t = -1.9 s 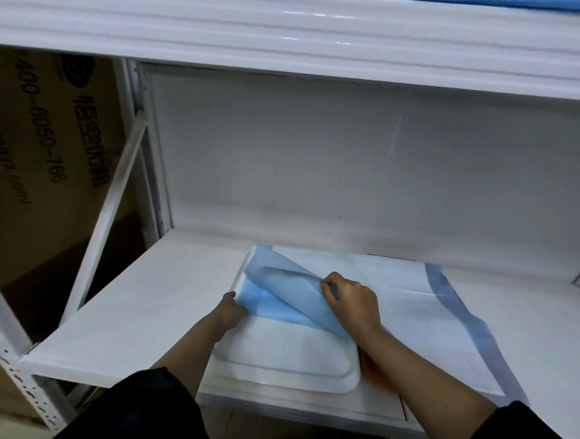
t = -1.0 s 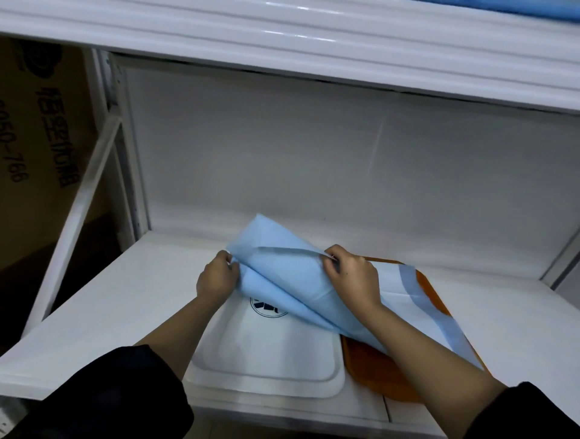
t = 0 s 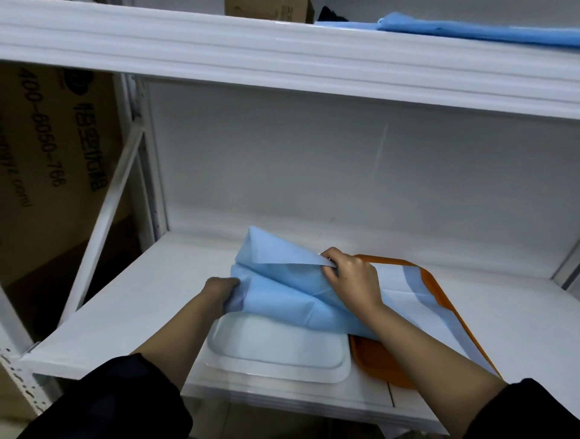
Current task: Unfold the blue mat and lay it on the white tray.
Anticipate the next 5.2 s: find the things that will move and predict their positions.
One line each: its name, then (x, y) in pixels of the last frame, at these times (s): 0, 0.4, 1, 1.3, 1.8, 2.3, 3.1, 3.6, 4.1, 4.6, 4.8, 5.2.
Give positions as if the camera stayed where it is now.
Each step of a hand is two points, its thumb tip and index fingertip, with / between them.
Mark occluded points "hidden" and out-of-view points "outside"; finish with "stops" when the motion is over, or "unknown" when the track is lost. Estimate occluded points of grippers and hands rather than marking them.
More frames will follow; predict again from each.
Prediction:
blue-edged white mat: (349, 299) (361, 320) (364, 320) (356, 328) (349, 328) (353, 330) (361, 318) (352, 300) (345, 301) (335, 307) (338, 310) (342, 314)
left hand: (239, 281)/(239, 285) (236, 344)/(217, 348) (235, 292)/(235, 297) (221, 349)/(202, 355) (203, 340)/(216, 373) (223, 327)/(225, 333) (238, 287)/(235, 290) (223, 289)/(217, 291) (215, 297)/(211, 295) (279, 317)/(287, 313) (324, 334)/(329, 333) (324, 337)/(336, 348)
right hand: (331, 264)/(326, 261) (307, 301)/(310, 308) (313, 286)/(319, 297) (290, 343)/(295, 347) (277, 380)/(277, 385) (260, 395)/(269, 339) (269, 311)/(259, 277) (319, 307)/(310, 281) (360, 323)/(358, 315) (357, 336)/(356, 334) (354, 341)/(350, 334) (382, 371)/(375, 396)

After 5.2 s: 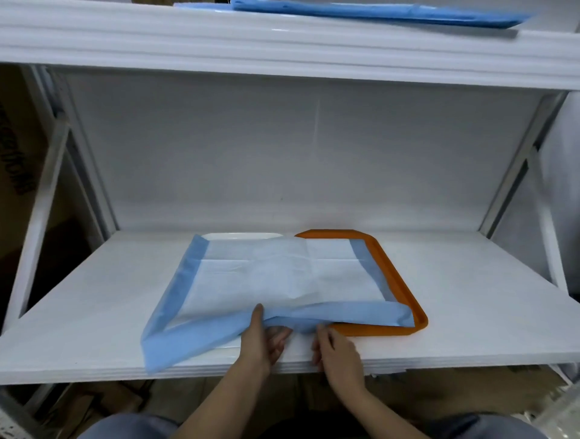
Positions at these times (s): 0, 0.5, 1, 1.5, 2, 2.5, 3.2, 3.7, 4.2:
blue-edged white mat: (281, 281) (277, 283) (277, 285) (277, 285) (279, 295) (279, 295) (283, 298) (287, 294) (283, 291)
left hand: (265, 304)/(278, 312) (257, 324)/(266, 320) (256, 327)/(262, 324) (256, 330)/(260, 330) (294, 354)/(307, 383) (352, 344)/(346, 313) (337, 349)/(349, 314) (296, 382)/(303, 345) (221, 359)/(240, 334)
right hand: (316, 324)/(311, 346) (326, 294)/(312, 298) (346, 282)/(333, 278) (387, 290)/(402, 296) (427, 333)/(441, 328) (415, 317)/(414, 333) (435, 324)/(438, 324) (344, 370)/(331, 337) (352, 368)/(333, 339)

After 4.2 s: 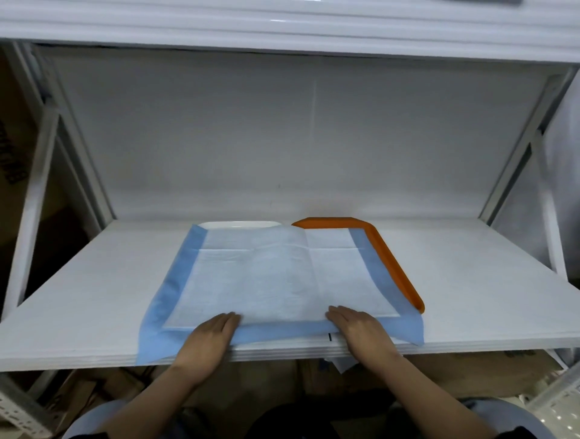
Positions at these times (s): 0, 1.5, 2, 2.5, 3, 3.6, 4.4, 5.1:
blue-edged white mat: (279, 279) (280, 287) (291, 287) (273, 287) (242, 291) (228, 293) (221, 293) (220, 295)
left hand: (217, 346)/(236, 321) (354, 318)/(362, 291) (363, 323)/(368, 316) (321, 254)/(333, 260) (215, 243)/(239, 252) (195, 289)/(200, 291) (162, 293)/(149, 282) (166, 311)/(147, 311)
right hand: (347, 354)/(329, 325) (401, 294)/(401, 293) (428, 279)/(424, 274) (358, 234)/(352, 236) (240, 257)/(227, 245) (188, 325)/(188, 290) (240, 312)/(256, 293) (284, 289)/(284, 293)

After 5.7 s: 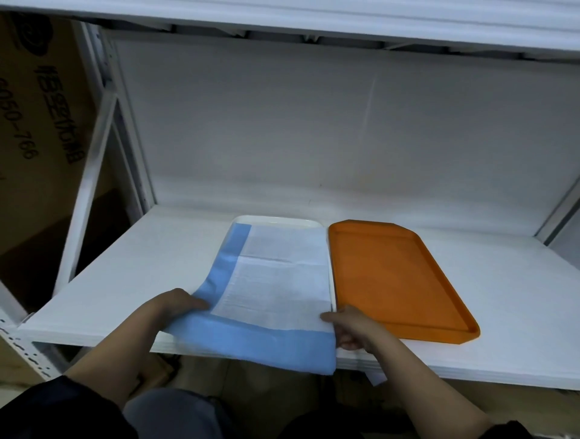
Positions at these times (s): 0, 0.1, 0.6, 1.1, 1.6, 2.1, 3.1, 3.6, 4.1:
blue-edged white mat: (266, 290) (269, 289) (273, 282) (293, 291) (294, 295) (296, 274) (344, 290) (344, 299) (346, 301)
left hand: (205, 313)/(197, 315) (190, 322)/(202, 323) (231, 325)/(217, 326) (240, 306)/(235, 314) (247, 263)/(244, 270) (246, 242)/(247, 246) (297, 207)/(295, 209) (285, 206)/(289, 204) (269, 187)/(279, 198)
right hand: (319, 315)/(325, 322) (322, 310)/(324, 316) (322, 289)/(316, 280) (347, 302)/(350, 299) (335, 263)/(332, 265) (340, 232)/(340, 243) (423, 201)/(406, 206) (428, 200)/(418, 216) (436, 202)/(421, 213)

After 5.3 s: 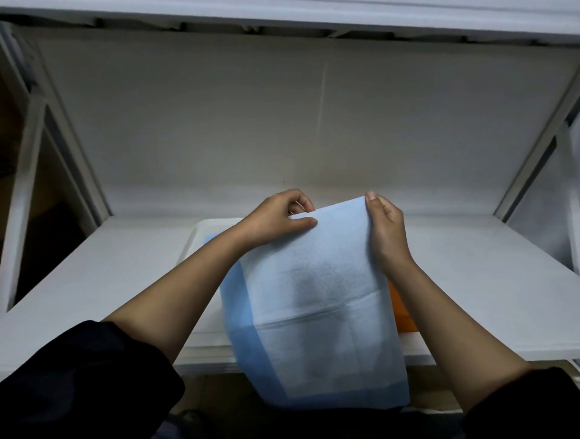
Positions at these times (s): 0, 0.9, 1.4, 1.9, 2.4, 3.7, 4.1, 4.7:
blue-edged white mat: (313, 308) (308, 319) (311, 317) (323, 306) (331, 311) (353, 304) (354, 311) (358, 284)
left hand: (315, 220)/(312, 215) (320, 229)/(313, 233) (316, 226)/(311, 219) (329, 213)/(320, 231) (244, 234)/(249, 245) (289, 229)/(292, 239) (307, 258)/(287, 239) (313, 241)/(313, 230)
right hand: (368, 193)/(370, 214) (345, 220)/(367, 229) (362, 208)/(357, 218) (356, 191)/(348, 200) (389, 191)/(379, 199) (400, 247)/(393, 249) (385, 265)/(397, 249) (406, 253)/(395, 241)

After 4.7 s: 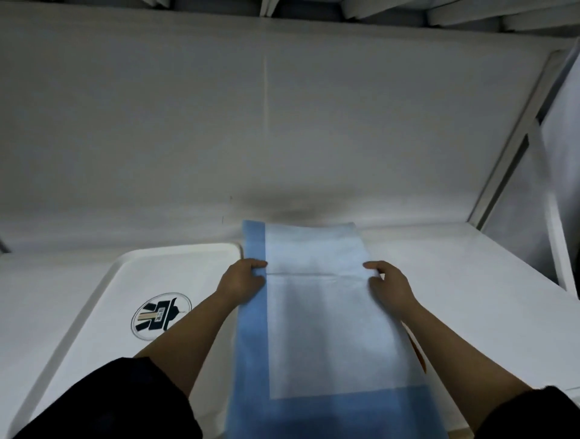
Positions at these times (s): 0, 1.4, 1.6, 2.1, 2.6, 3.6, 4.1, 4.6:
blue-edged white mat: (322, 326) (317, 330) (315, 323) (313, 317) (308, 302) (307, 303) (315, 320) (320, 333)
left hand: (263, 275)/(263, 259) (283, 299)/(276, 273) (315, 298)/(308, 270) (294, 285)/(271, 261) (304, 276)/(298, 254) (281, 265)/(265, 251) (301, 331)/(298, 300) (330, 383)/(317, 373)
right hand: (377, 280)/(364, 266) (357, 293)/(358, 283) (297, 285)/(301, 271) (327, 278)/(342, 263) (299, 267)/(302, 252) (325, 256)/(326, 251) (322, 321)/(325, 298) (331, 359)/(328, 357)

